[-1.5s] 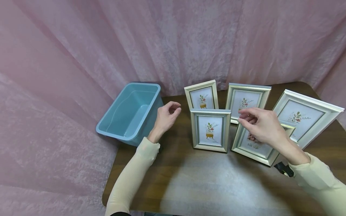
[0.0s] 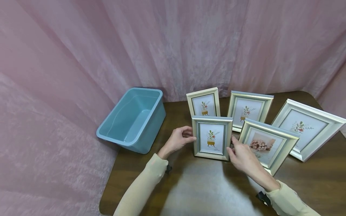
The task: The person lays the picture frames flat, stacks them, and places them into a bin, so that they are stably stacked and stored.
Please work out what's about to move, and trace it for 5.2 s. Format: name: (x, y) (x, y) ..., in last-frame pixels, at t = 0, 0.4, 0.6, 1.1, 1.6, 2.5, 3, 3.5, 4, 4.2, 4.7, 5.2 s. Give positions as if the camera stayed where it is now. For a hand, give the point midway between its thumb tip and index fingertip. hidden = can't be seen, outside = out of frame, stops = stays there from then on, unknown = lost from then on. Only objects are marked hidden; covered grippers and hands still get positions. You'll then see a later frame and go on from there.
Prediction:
silver picture frame with potted plant print: (212, 138) (211, 138) (210, 140) (209, 140) (208, 139) (194, 151) stops
left hand: (194, 135) (194, 137) (193, 139) (195, 132) (192, 135) (188, 131) (178, 137) (175, 141) (175, 138) stops
right hand: (227, 140) (226, 142) (224, 144) (221, 142) (219, 143) (214, 148) (217, 150) (216, 151) (213, 158) stops

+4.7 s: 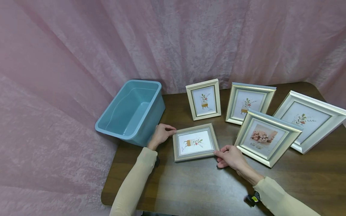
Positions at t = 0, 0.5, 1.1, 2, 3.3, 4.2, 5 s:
gold picture frame with pink rose photo: (263, 138) (263, 138) (263, 138) (263, 138) (263, 137) (236, 139) (230, 139)
left hand: (175, 130) (175, 130) (175, 130) (193, 134) (200, 143) (202, 139) (197, 135)
right hand: (214, 152) (215, 152) (225, 144) (272, 118) (281, 121) (258, 122) (251, 122)

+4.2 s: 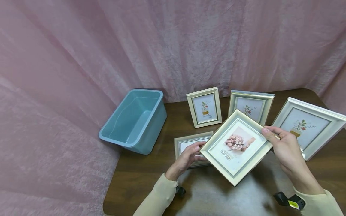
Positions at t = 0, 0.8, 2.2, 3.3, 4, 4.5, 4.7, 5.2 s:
gold picture frame with pink rose photo: (237, 145) (231, 144) (206, 147) (195, 148) stops
left hand: (203, 145) (198, 141) (178, 138) (174, 135) (174, 135) (174, 136) (174, 136) (180, 137)
right hand: (258, 128) (251, 128) (226, 148) (214, 154) (214, 154) (214, 154) (215, 154) (242, 147)

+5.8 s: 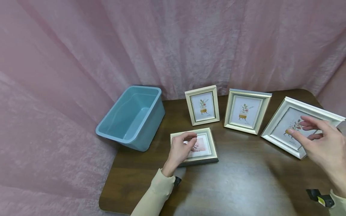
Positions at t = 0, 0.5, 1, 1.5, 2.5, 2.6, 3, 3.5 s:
white picture frame with potted plant print: (297, 127) (297, 127) (297, 127) (293, 128) (281, 134) (276, 136) (253, 136) (238, 136)
left hand: (195, 137) (209, 136) (217, 138) (215, 139) (217, 140) (217, 140) (215, 141) (206, 138)
right hand: (292, 122) (329, 109) unknown

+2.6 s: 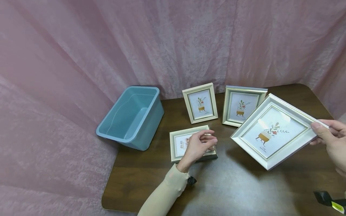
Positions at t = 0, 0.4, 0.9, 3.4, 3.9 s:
white picture frame with potted plant print: (271, 131) (250, 132) (235, 132) (228, 136) hidden
left hand: (215, 137) (213, 138) (204, 136) (192, 130) unknown
right hand: (309, 121) (284, 125) (265, 127) (256, 131) unknown

